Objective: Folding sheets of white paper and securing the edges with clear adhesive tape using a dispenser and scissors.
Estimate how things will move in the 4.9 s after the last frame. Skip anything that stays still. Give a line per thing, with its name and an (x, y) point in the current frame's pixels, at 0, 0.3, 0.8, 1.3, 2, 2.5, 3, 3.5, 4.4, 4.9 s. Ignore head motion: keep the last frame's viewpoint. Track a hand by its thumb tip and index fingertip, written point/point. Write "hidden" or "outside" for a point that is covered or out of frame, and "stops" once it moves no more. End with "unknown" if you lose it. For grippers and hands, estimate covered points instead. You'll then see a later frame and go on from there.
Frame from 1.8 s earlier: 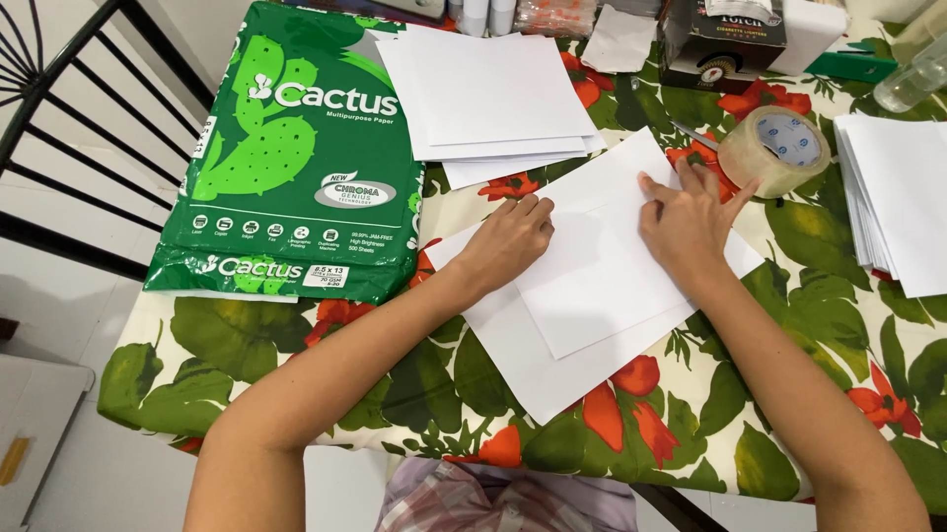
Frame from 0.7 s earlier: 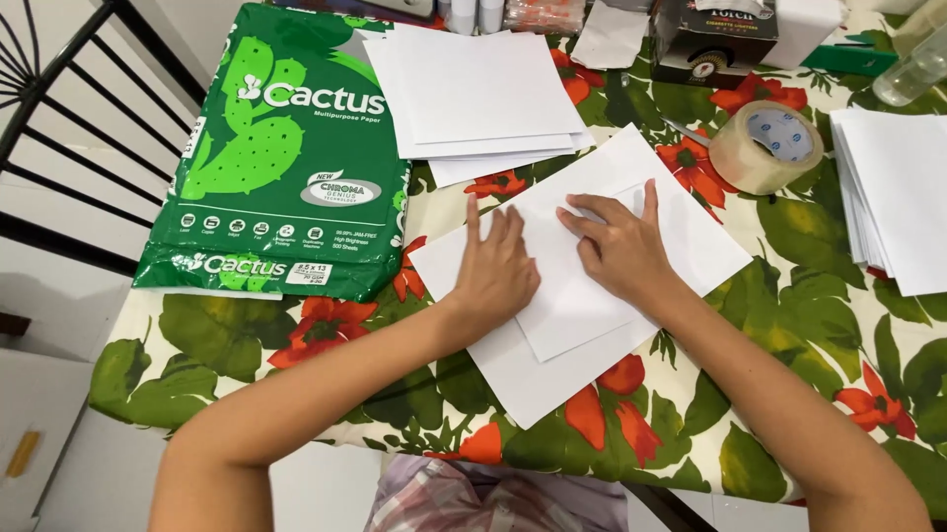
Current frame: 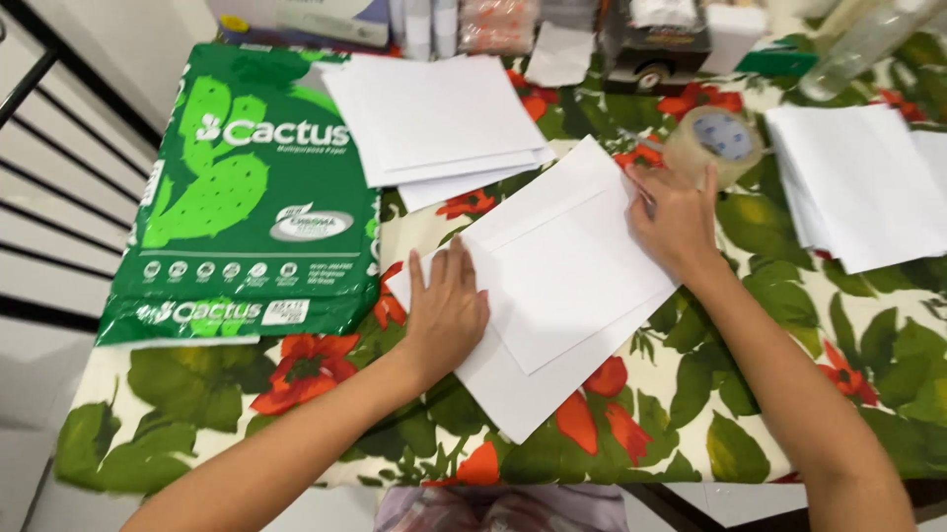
roll of clear tape: (713, 146) (712, 149) (676, 120) (615, 178) (626, 182) (623, 193) (650, 181) (617, 209) stops
black-handled scissors: (644, 144) (644, 144) (644, 144) (644, 144) (644, 144) (644, 144) (644, 144) (644, 144) (683, 161) (683, 165)
left hand: (483, 297)/(463, 259) (482, 297)/(464, 255) (501, 299)/(470, 246) (597, 208)/(580, 131) (602, 166)/(598, 170) (613, 171)/(599, 161) (633, 185)/(630, 173) (655, 130)/(648, 133) (639, 136)/(643, 136) (617, 124)/(643, 125)
right hand: (640, 196)/(630, 169) (691, 187)/(703, 151) (646, 187)/(683, 159) (599, 244)/(622, 207) (602, 233)/(627, 199) (599, 222)/(618, 195) (625, 191)/(645, 174) (607, 212)/(616, 186) (695, 182)/(689, 166) (715, 189)/(716, 176)

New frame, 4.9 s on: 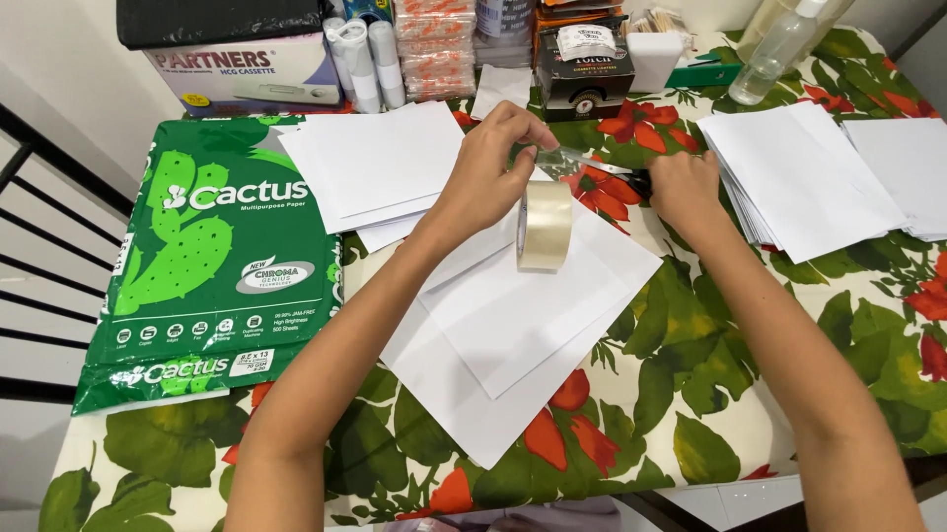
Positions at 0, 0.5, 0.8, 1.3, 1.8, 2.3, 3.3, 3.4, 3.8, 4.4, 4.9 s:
roll of clear tape: (545, 225) (544, 226) (549, 226) (551, 231) (550, 230) (550, 232) (549, 240) stops
black-handled scissors: (629, 176) (674, 159) (666, 180) (645, 169) (649, 171) (651, 170) (632, 176) (613, 224) (606, 225) (601, 225) (604, 208)
left hand: (529, 151)/(551, 149) (532, 152)/(553, 149) (531, 154)/(556, 150) (535, 158)/(557, 155) (535, 159)/(558, 155) (535, 164)/(557, 156) (535, 191)/(529, 151) (536, 199)/(531, 156) (535, 198)/(534, 163) (538, 202)/(534, 177) (557, 188)/(541, 169)
right hand: (659, 195)/(658, 183) (696, 191)/(687, 153) (710, 216)/(669, 157) (683, 202)/(644, 151) (687, 199)/(649, 157) (693, 188)/(656, 154) (623, 237)/(624, 181) (586, 264)/(602, 212) (560, 265)/(587, 229) (556, 255)/(583, 227) (560, 228)/(586, 213)

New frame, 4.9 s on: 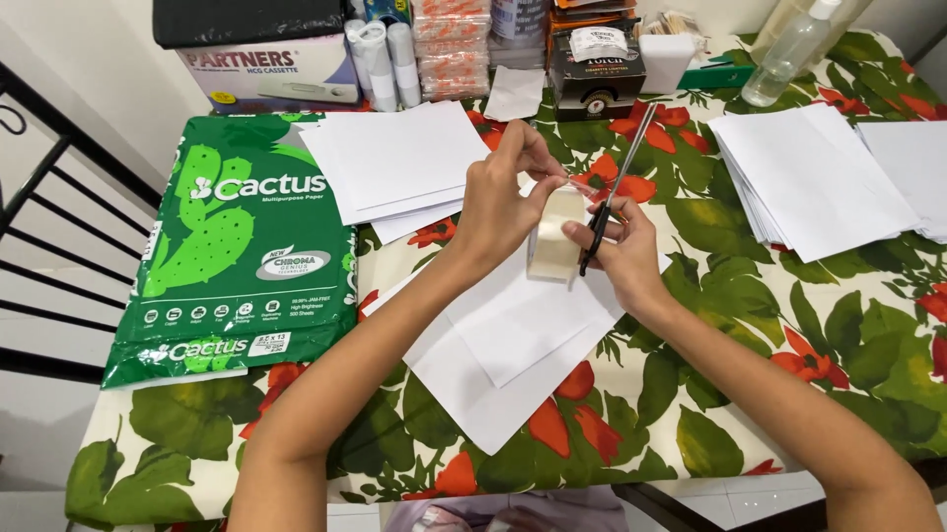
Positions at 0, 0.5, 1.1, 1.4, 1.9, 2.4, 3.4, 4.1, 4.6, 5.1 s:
black-handled scissors: (608, 202) (614, 192) (616, 195) (613, 205) (644, 190) (648, 176) (644, 177) (648, 184) (651, 184) (664, 171)
left hand: (563, 182)/(547, 162) (580, 173)/(567, 152) (560, 158)/(543, 131) (563, 166)/(549, 140) (562, 165)/(549, 135) (560, 156)/(541, 139) (559, 157)/(540, 140) (554, 148)/(536, 134) (553, 178)/(539, 90) (551, 174)/(527, 80)
right hand: (566, 222)/(592, 209) (572, 212)/(596, 204) (569, 219)/(592, 206) (566, 233)/(592, 215) (612, 226)/(629, 175) (672, 227)/(661, 168) (671, 217)/(654, 169) (689, 204)/(662, 169) (698, 201)/(664, 168) (700, 221)/(671, 166)

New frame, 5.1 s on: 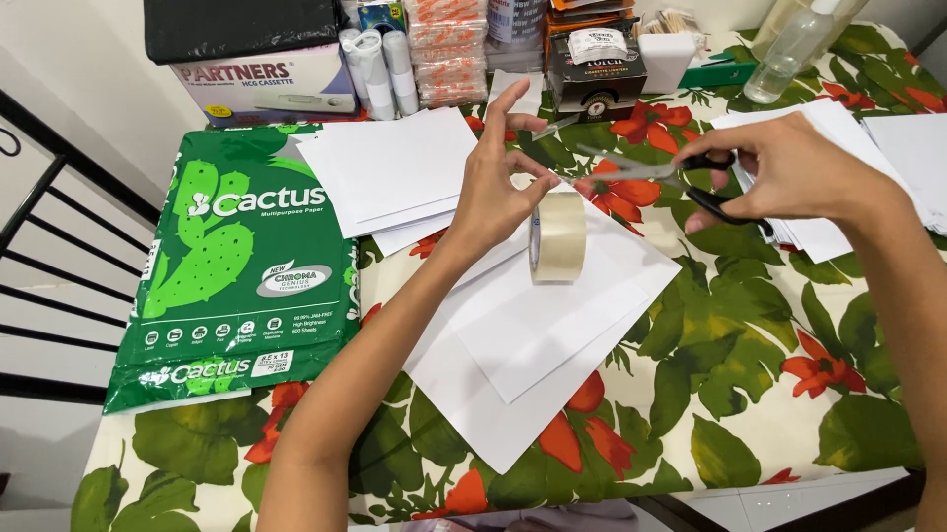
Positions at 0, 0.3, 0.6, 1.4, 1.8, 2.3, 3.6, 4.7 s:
roll of clear tape: (558, 236) (558, 238) (557, 235) (557, 237) (558, 240) (558, 243) (560, 234) (647, 176)
black-handled scissors: (669, 173) (649, 183) (639, 180) (645, 192) (643, 192) (683, 149) (659, 215) (659, 215)
left hand: (553, 179)/(526, 85) (555, 179)/(528, 85) (552, 177)/(526, 86) (551, 177)/(523, 88) (570, 198)/(512, 92) (581, 222)/(538, 114) (531, 189)/(488, 120) (464, 306)/(437, 229)
right hand: (708, 223)/(676, 167) (702, 212)/(661, 176) (693, 207)/(651, 175) (681, 213)/(652, 178) (688, 209)/(652, 180) (676, 204)/(709, 169) (574, 271)/(567, 236) (544, 246)/(538, 241)

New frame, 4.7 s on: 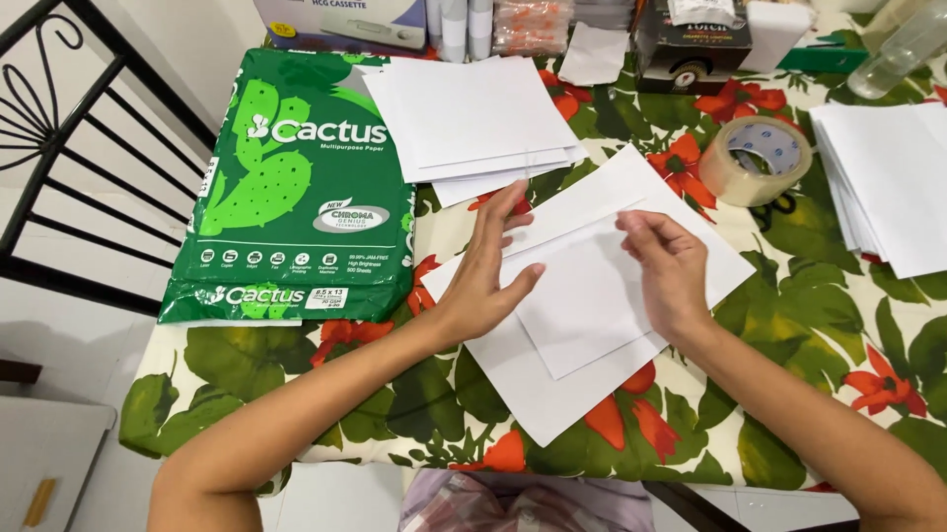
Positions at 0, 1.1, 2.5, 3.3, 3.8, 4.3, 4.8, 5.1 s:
folded white paper: (587, 284) (600, 276) (607, 268) stops
left hand: (538, 270)/(524, 185) (525, 264)/(517, 178) (515, 281)/(516, 207) (524, 288)/(515, 207) (525, 290)/(515, 206) (525, 289)/(512, 201) (520, 260)/(507, 181) (516, 257)/(506, 175)
right hand: (627, 219)/(620, 214) (583, 230)/(581, 228) (537, 270)/(538, 266) (536, 277)/(541, 269) (531, 283)/(552, 260) (534, 279)/(563, 240) (570, 219)/(568, 215) (560, 217)/(558, 206)

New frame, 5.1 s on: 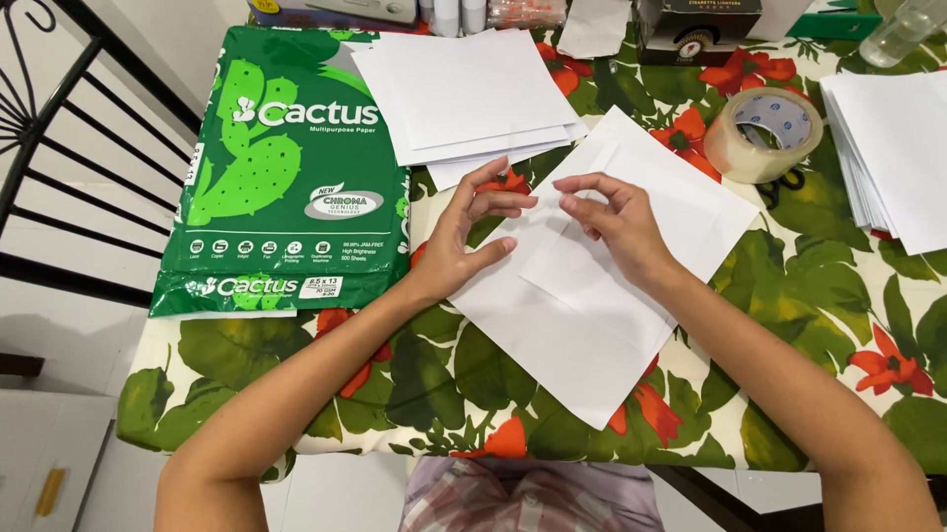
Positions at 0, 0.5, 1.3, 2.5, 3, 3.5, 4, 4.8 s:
folded white paper: (611, 251) (620, 247) (625, 249) (621, 250) (621, 249) (621, 247) (626, 248) (626, 271)
flat white paper sheet: (602, 266) (604, 264) (605, 265) (603, 265) (603, 265) (606, 264) (612, 265) (602, 301)
left hand: (517, 243)/(505, 156) (539, 281)/(554, 223) (539, 287)/(556, 232) (540, 291)/(556, 232) (539, 287)/(552, 226) (528, 259)/(546, 202) (577, 250)/(570, 186) (622, 284)/(586, 223)
right hand: (562, 199)/(560, 187) (599, 190)/(599, 192) (586, 201)/(586, 204) (589, 189)/(610, 173) (602, 188)/(614, 170) (557, 204)/(551, 184) (623, 143)/(623, 143) (612, 179)/(615, 181)

